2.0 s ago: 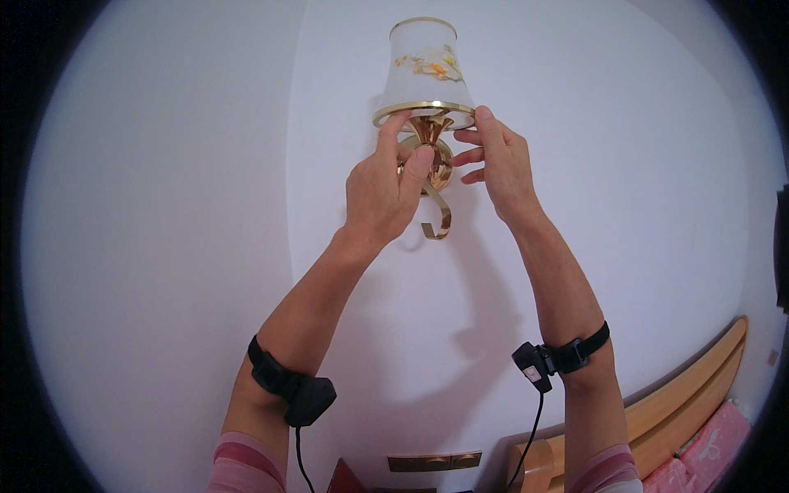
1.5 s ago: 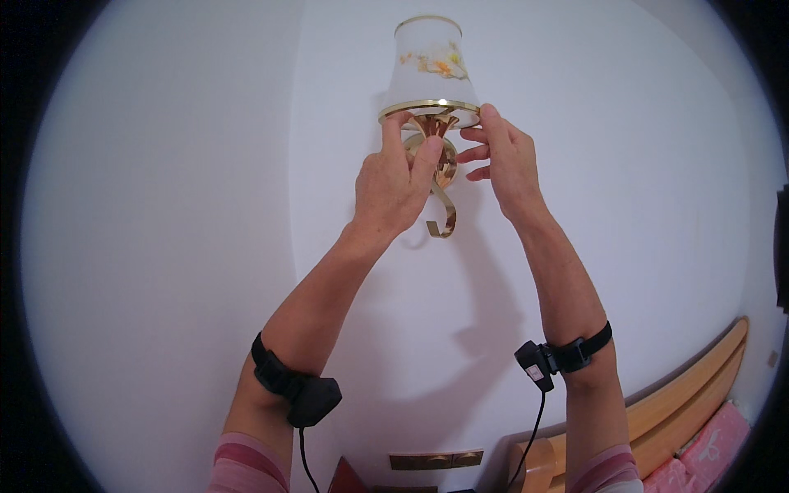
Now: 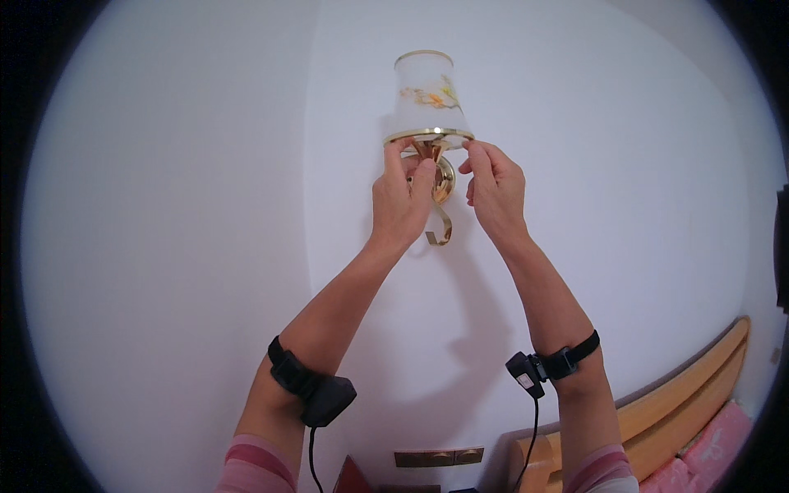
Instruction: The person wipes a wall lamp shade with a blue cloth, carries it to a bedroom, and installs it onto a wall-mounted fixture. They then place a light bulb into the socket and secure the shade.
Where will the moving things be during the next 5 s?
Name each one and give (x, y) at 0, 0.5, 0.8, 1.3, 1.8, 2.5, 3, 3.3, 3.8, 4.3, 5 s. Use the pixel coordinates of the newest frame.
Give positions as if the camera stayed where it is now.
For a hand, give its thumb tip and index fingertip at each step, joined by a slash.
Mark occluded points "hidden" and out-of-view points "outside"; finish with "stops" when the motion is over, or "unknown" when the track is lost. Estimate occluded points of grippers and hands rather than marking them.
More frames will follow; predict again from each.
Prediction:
white floral lamp shade: (427, 99) (448, 87) (446, 86) (441, 93) (438, 94) (434, 92) (432, 92) (431, 93) (431, 97) stops
left hand: (428, 161)/(413, 143) (441, 155)/(429, 136) (443, 156)/(426, 130) (446, 167)/(422, 141) (446, 173)/(417, 141) (448, 172)/(412, 138) (441, 178)/(416, 139) (442, 178)/(416, 140) (444, 179)/(414, 141) (447, 180)/(417, 147) (436, 159)/(411, 147)
right hand: (474, 149)/(462, 150) (465, 142)/(455, 137) (466, 146)/(462, 134) (461, 157)/(459, 139) (461, 169)/(460, 141) (458, 176)/(450, 140) (454, 177)/(452, 142) (456, 180)/(451, 142) (473, 133)/(484, 138) (465, 127)/(448, 136) (471, 153)/(469, 150)

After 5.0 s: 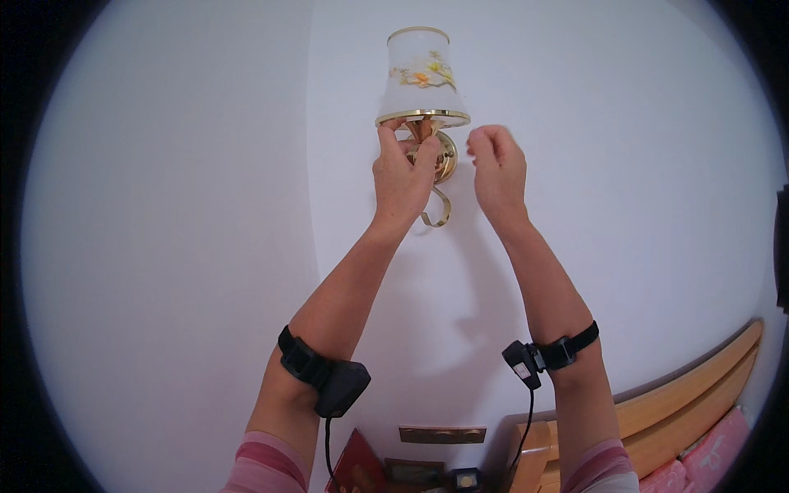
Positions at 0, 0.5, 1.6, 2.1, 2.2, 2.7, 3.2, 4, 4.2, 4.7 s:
white floral lamp shade: (420, 76) (429, 67) (434, 70) (434, 73) (434, 73) (437, 73) (438, 74) (440, 75) (443, 75) (423, 115)
left hand: (433, 138)/(408, 126) (415, 111)/(413, 117) (423, 111)/(416, 118) (424, 116)/(416, 122) (427, 116)/(418, 122) (429, 117)/(423, 123) (433, 117)/(424, 124) (435, 120)/(427, 126) (435, 120)/(427, 126) (385, 145)/(384, 142)
right hand: (471, 130)/(470, 127) (448, 151)/(452, 119) (450, 153)/(456, 120) (448, 158)/(450, 122) (449, 157)/(450, 121) (459, 153)/(457, 125) (458, 162)/(451, 124) (457, 162)/(460, 126) (456, 162)/(459, 125) (472, 172)/(478, 144)

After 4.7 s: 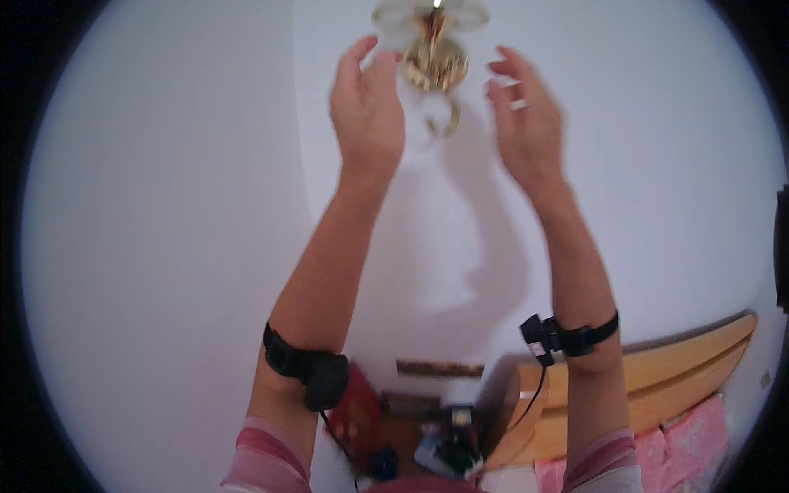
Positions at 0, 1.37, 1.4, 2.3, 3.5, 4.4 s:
white light bulb: (429, 430) (429, 430) (429, 430) (407, 441) (368, 465) (465, 347)
dark green and blue plastic bag: (446, 457) (446, 457) (446, 457) (448, 447) (407, 424) (416, 409)
left hand: (379, 48)/(376, 45) (414, 418)/(410, 416) (413, 418)/(409, 416) (412, 415)/(408, 413) (390, 438)/(388, 438) (445, 352)/(455, 347)
right hand: (493, 86)/(500, 54) (482, 438)/(492, 429) (483, 442)/(496, 431) (472, 439)/(482, 434) (419, 419)/(432, 422) (502, 322)/(517, 293)

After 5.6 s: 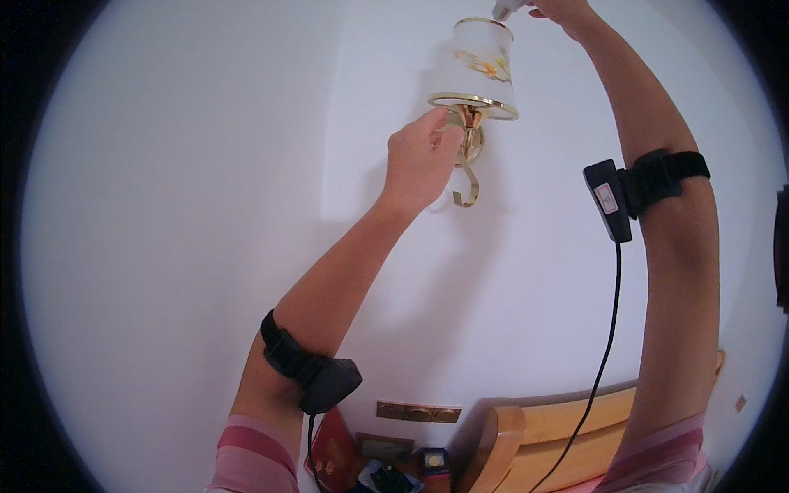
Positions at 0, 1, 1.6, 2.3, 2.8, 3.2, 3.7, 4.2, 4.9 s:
left hand: (456, 129)/(447, 114) (461, 109)/(470, 107) (480, 99)/(477, 107) (487, 103)/(487, 110) (482, 99)/(475, 101) (479, 102)/(478, 102) (478, 104)/(483, 108) (471, 96)/(470, 97) (466, 96)/(470, 99)
right hand: outside (474, 2)/(476, 8) (480, 5)/(472, 16) (481, 16)/(464, 20) (494, 18)/(482, 27) (487, 19)/(481, 25) (487, 22)/(484, 29) (474, 22)/(478, 29) (472, 21)/(476, 34)

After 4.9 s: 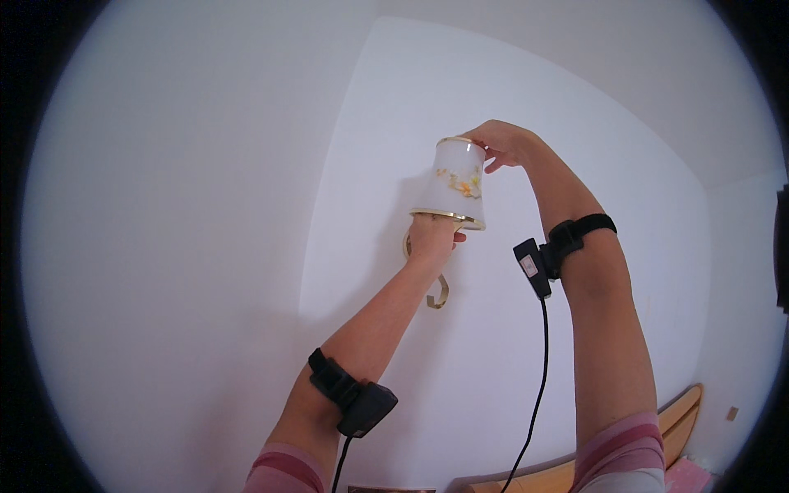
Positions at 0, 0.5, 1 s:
right hand: (453, 140)/(457, 150) (450, 128)/(451, 148) (445, 162)/(446, 161)

